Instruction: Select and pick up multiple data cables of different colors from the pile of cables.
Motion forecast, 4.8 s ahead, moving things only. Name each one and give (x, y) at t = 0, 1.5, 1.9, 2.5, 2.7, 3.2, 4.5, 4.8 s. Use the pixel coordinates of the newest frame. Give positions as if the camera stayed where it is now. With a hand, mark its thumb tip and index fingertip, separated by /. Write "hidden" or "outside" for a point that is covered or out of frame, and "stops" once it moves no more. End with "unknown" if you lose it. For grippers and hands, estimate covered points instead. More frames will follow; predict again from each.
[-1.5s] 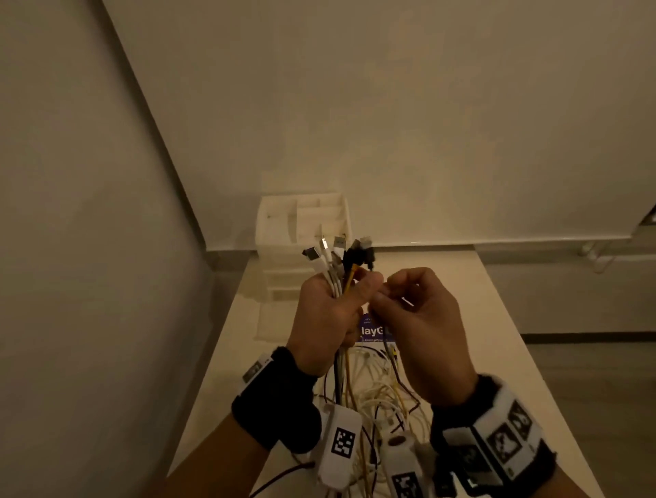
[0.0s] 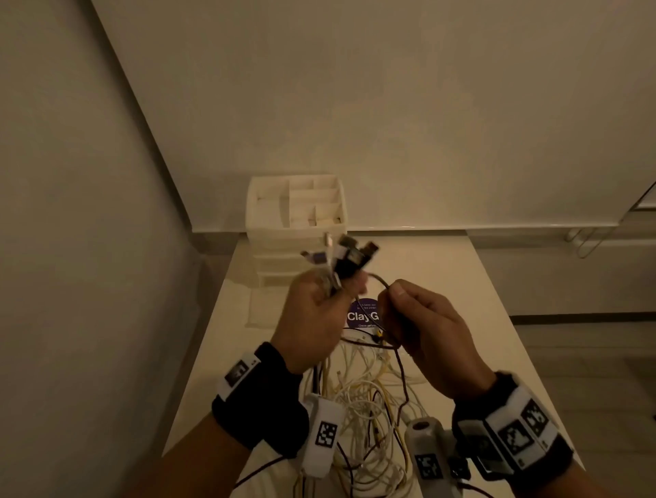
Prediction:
bundle of data cables: (336, 275) (237, 256) (198, 268) (210, 288) (229, 303) (218, 304) (265, 269) (259, 260)
black-and-white braided cable: (394, 344) (338, 315) (274, 395) (265, 458) outside hidden hidden hidden
yellow cable: (387, 416) (387, 416) (387, 416) (387, 416) (387, 416) (387, 416) (391, 374) (383, 384)
left hand: (364, 271)/(363, 296) (256, 243)/(267, 264) (218, 254)/(209, 286) (226, 274)/(219, 318) (248, 291)/(241, 341) (210, 306)/(204, 358) (283, 277)/(270, 287) (267, 259)/(276, 274)
right hand: (391, 286)/(386, 321) (405, 383)/(411, 421) unknown

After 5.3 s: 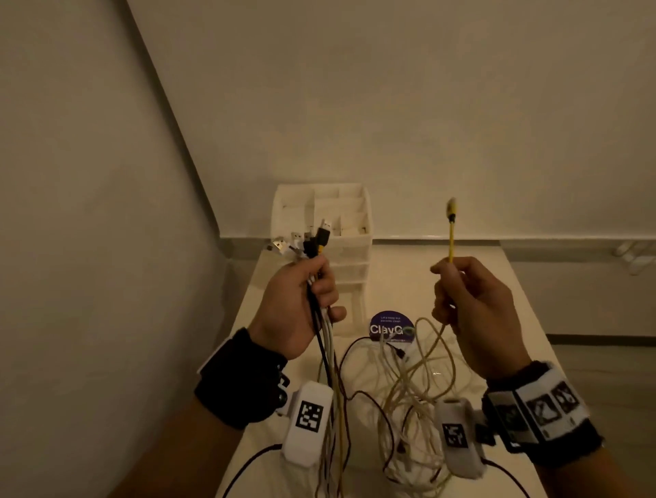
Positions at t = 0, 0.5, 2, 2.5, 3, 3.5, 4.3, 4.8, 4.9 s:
bundle of data cables: (312, 259) (314, 270) (376, 302) (247, 229) (317, 262) (384, 286) (256, 261) hidden hidden
yellow cable: (447, 313) (324, 309) (411, 405) (349, 300) (404, 287) (433, 358) (331, 366) hidden hidden
left hand: (323, 257)/(325, 272) (332, 272)/(325, 291) (397, 305)/(404, 317) (274, 212)/(289, 243) (352, 272)/(326, 259) (371, 296)/(383, 307) (282, 258)/(282, 252) unknown
right hand: (446, 267)/(432, 273) (332, 313)/(319, 307) (412, 307)/(408, 340) (400, 371)/(396, 396) (434, 300)/(435, 335) (422, 290)/(410, 313) (412, 472)/(401, 487) unknown

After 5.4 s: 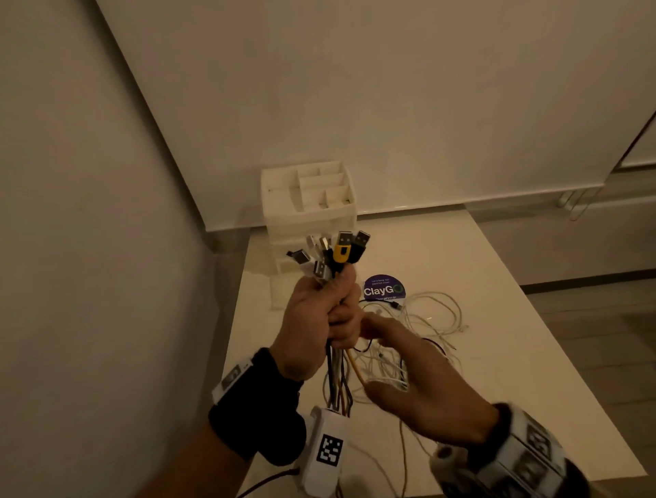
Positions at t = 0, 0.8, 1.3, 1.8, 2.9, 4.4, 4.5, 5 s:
bundle of data cables: hidden (285, 228) (263, 243) (249, 261) (354, 198) (379, 237) (393, 239) (328, 191)
yellow cable: hidden (339, 353) (326, 368) (321, 384) (383, 289) (369, 380) (379, 382) (365, 344)
white cable: hidden hidden hidden (351, 341) (401, 225) (409, 282) (426, 292) (385, 241)

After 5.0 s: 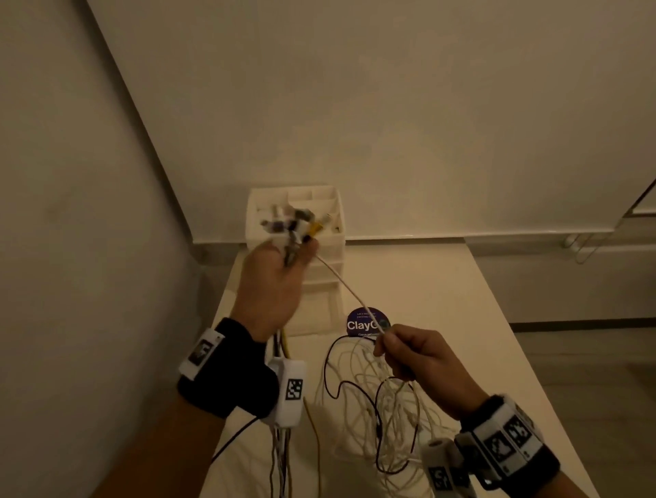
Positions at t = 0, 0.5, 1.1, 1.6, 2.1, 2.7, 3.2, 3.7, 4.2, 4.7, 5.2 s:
bundle of data cables: (292, 236) (343, 293) (274, 259) (218, 264) (243, 284) (208, 283) (228, 297) (205, 304) (234, 283) (281, 296) (331, 300)
yellow cable: (312, 423) (319, 463) (301, 426) (261, 441) (270, 457) (248, 429) (261, 437) (242, 438) (260, 419) hidden hidden
white cable: (354, 295) (393, 354) (358, 322) (284, 464) outside hidden hidden hidden hidden hidden hidden
white cable: hidden hidden hidden hidden hidden hidden hidden (350, 433) (361, 343) (386, 294) (372, 334)
left hand: (316, 234)/(300, 279) (364, 302)/(372, 304) (300, 257)/(297, 281) (236, 268)/(226, 296) (260, 282)/(251, 318) (205, 299)/(199, 340) (227, 311)/(214, 353) (225, 304)/(214, 341) (250, 283)/(237, 324) (307, 289)/(295, 317) (363, 295)/(361, 321)
right hand: (386, 332)/(380, 358) (389, 316)/(408, 344) (405, 380)/(403, 412) unknown

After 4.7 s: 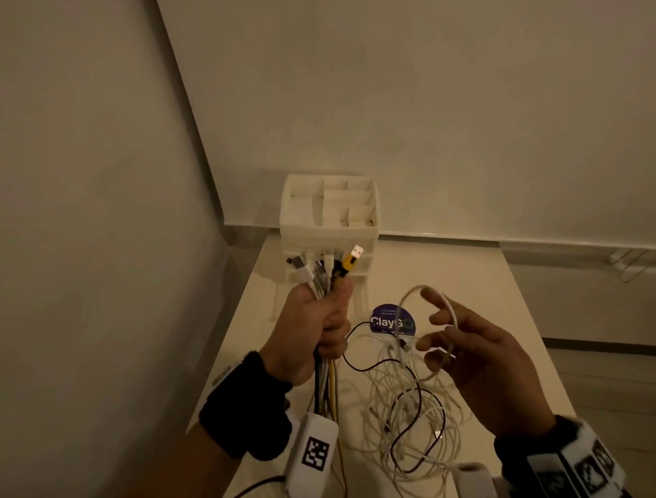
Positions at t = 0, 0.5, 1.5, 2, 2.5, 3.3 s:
bundle of data cables: (324, 282) (375, 292) (375, 295) (368, 285) (251, 211) (309, 228)
white cable: (430, 293) (413, 331) (497, 288) (385, 333) (361, 340) (381, 295)
left hand: (351, 278)/(335, 306) (410, 291)/(403, 317) (411, 306)/(386, 324) (398, 285)/(378, 320) (265, 195)/(280, 237) (339, 220)/(338, 254)
right hand: (447, 331)/(432, 331) (430, 381)/(415, 396) (493, 290)/(462, 295) (385, 342)/(392, 377) (424, 399)/(423, 425) (414, 349)/(410, 368)

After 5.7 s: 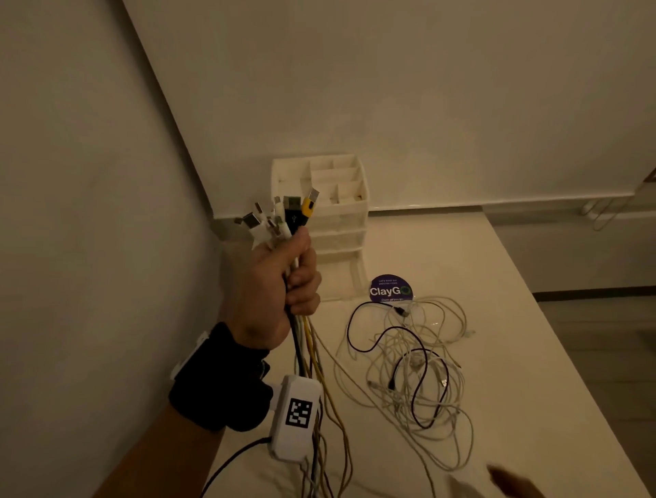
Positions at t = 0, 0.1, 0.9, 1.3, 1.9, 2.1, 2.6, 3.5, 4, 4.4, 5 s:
bundle of data cables: hidden hidden (268, 220) (270, 226) (282, 219) (272, 220) (270, 218) (357, 244) (291, 233) (302, 240) (353, 245)
black cable: (405, 331) (405, 331) (405, 331) (405, 331) (405, 331) (351, 322) (349, 306) (490, 222) (481, 310) (435, 335) (475, 264)

